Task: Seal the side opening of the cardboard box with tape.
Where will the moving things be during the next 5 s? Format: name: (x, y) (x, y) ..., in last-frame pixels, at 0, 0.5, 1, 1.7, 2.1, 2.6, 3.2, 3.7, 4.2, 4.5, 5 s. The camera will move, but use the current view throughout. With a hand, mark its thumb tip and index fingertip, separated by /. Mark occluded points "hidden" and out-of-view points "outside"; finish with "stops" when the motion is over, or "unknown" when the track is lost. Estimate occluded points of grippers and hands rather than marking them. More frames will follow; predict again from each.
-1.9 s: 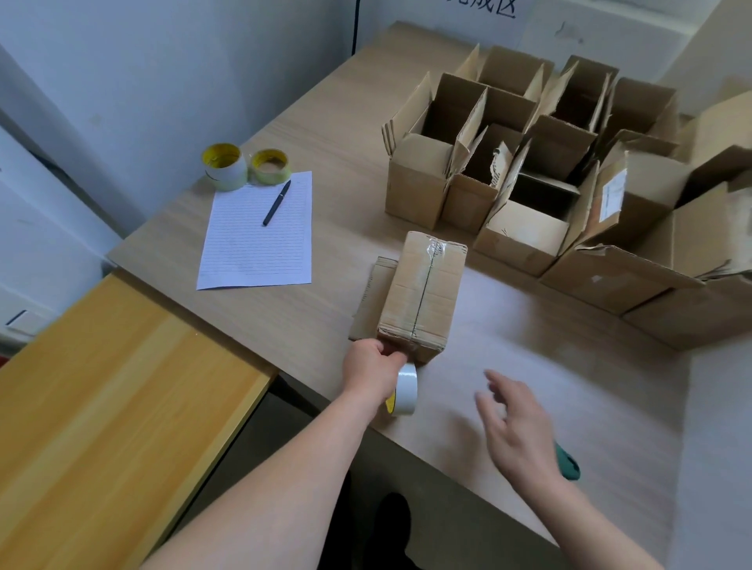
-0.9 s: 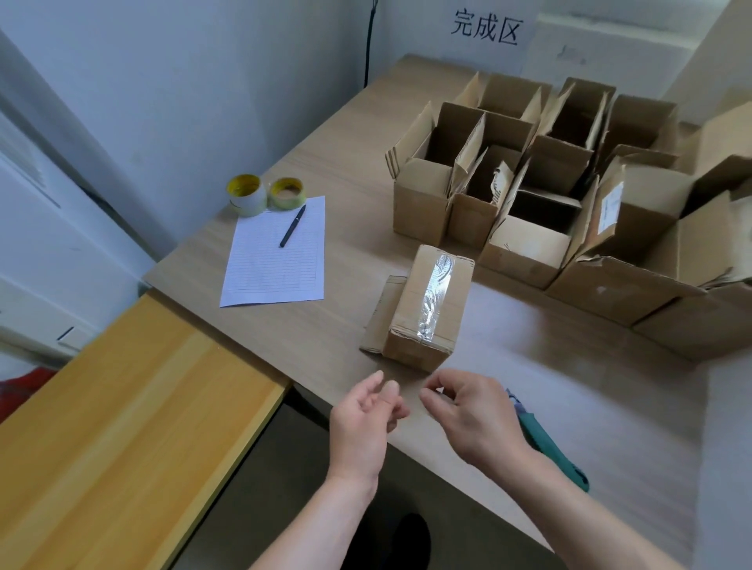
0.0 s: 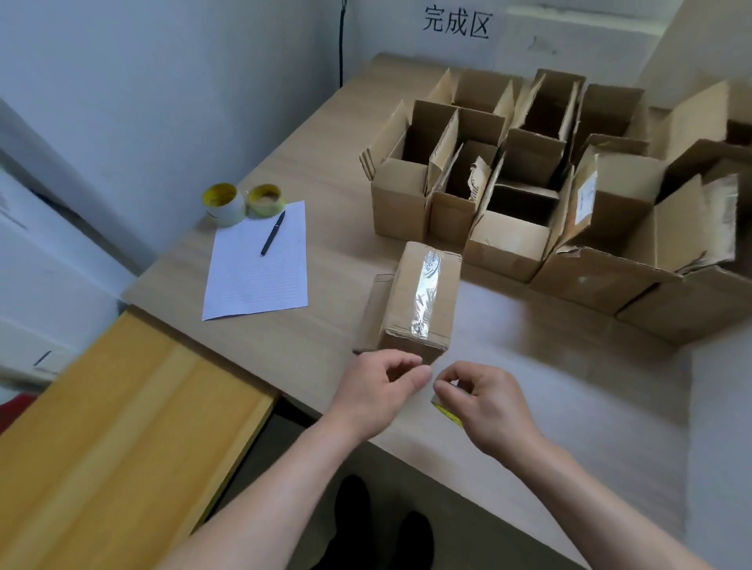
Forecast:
small taped cardboard box: (419, 301) (419, 301) (419, 301) (410, 294) (405, 292) stops
clear tape roll with yellow core: (449, 407) (445, 401) (471, 353) (443, 338) (455, 350) (476, 337) (481, 332) (485, 326) (479, 333) (475, 339) (482, 355)
green utility knife: (528, 443) (528, 443) (528, 443) hidden hidden hidden (461, 395) (444, 378) (518, 402) stops
left hand: (430, 373)/(428, 368) (395, 355)/(395, 377) (387, 321)/(377, 338) (413, 341)/(437, 282) (434, 358)/(464, 304) (448, 328)/(456, 329) (452, 333)/(459, 328) (457, 330)/(461, 325) (460, 330)/(467, 326) (452, 321)/(462, 311) (438, 327)/(458, 320)
right hand: (436, 381)/(436, 392) (448, 385)/(439, 351) (451, 342)/(456, 316) (425, 346)/(431, 324) (455, 363)/(453, 346) (467, 351)/(488, 332) (454, 415)/(453, 406) (442, 392)/(445, 387) (467, 343)/(499, 310) (473, 335)/(465, 320) (488, 334)/(489, 342)

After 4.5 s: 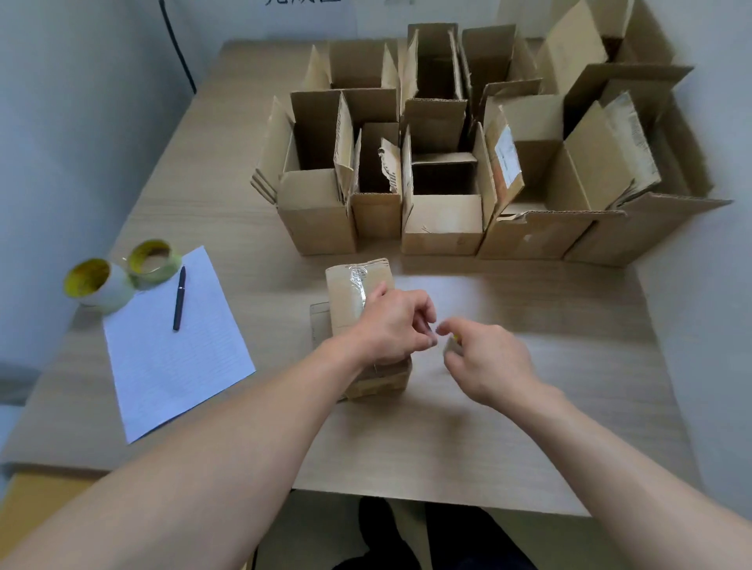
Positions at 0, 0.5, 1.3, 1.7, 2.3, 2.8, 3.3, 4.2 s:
small taped cardboard box: (364, 326) (360, 325) (371, 323) (378, 317) (349, 302) (334, 298) stops
clear tape roll with yellow core: (456, 344) (471, 362) (426, 351) (465, 349) (443, 366) (404, 410) (413, 340) (384, 311)
left hand: (426, 336)/(434, 322) (413, 347)/(432, 330) (398, 340)/(338, 300) (364, 351)/(374, 293) (353, 336)/(369, 313) (387, 372)/(385, 382) (321, 361)/(330, 382) (309, 335)/(311, 364)
right hand: (453, 343)/(438, 326) (469, 336)/(473, 345) (438, 327)/(436, 336) (481, 321)/(476, 332) (446, 338)/(453, 349) (386, 371)/(386, 378) (387, 345)/(381, 300) (362, 317)/(367, 301)

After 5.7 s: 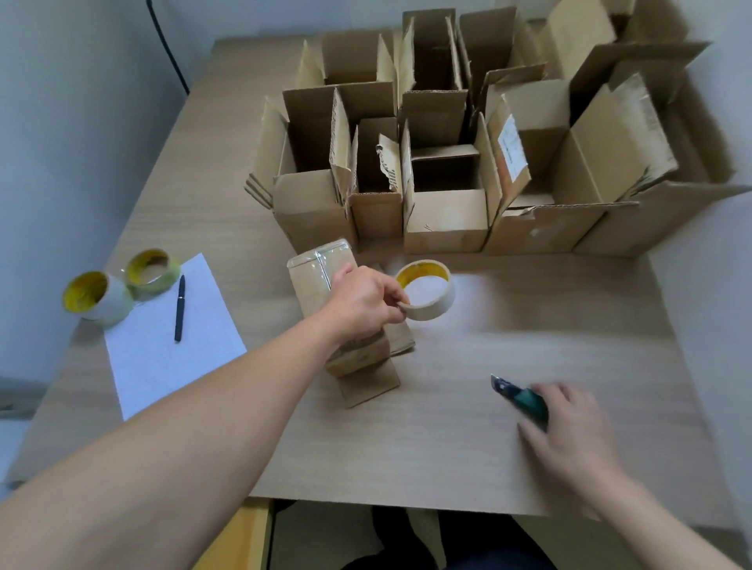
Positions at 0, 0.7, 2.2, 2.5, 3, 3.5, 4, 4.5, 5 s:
clear tape roll with yellow core: (424, 289) (425, 287) hidden hidden hidden (503, 359) (488, 396) (498, 390) (498, 390)
green utility knife: (531, 404) (425, 367) (507, 382) stops
left hand: (405, 311)/(407, 305) (411, 309)/(413, 307) (394, 330)/(392, 293) (399, 329)/(395, 291) (391, 332)/(394, 296) (390, 330)/(396, 299) (388, 289)/(389, 281) (324, 313)/(297, 298) (331, 314)/(298, 300)
right hand: (527, 425)/(536, 394) (424, 374)/(413, 358) (416, 318)/(401, 318) (401, 327)/(410, 330) (457, 309)/(457, 310) (492, 390)/(466, 362) (467, 400)/(468, 382) (362, 303)/(356, 286) (361, 303)/(356, 291)

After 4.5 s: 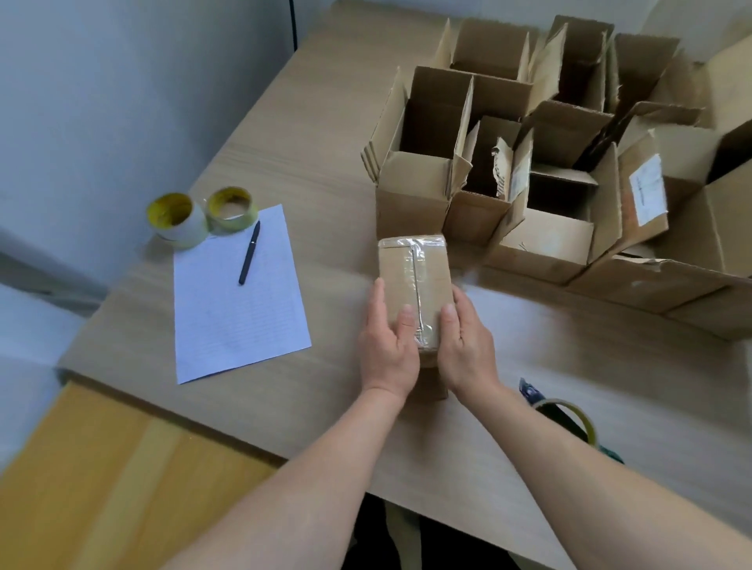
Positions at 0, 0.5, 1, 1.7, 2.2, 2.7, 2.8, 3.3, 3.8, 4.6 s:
small taped cardboard box: (416, 299) (418, 294) (421, 293) (422, 307) (423, 310) (418, 301) (428, 309) (492, 332) (751, 390) outside
left hand: (406, 302)/(377, 279) (414, 306)/(377, 281) (408, 294)/(380, 267) (420, 247)/(415, 226) (412, 241)/(410, 227) (429, 314)/(382, 280) (413, 299)/(396, 289) (410, 225)/(425, 280) (667, 399)/(648, 369) outside
right hand: (449, 304)/(440, 284) (446, 304)/(435, 289) (446, 296)/(448, 280) (428, 259)/(441, 235) (441, 244)/(435, 251) (458, 278)/(447, 292) (462, 302)/(441, 318) (621, 289)/(516, 293) outside outside

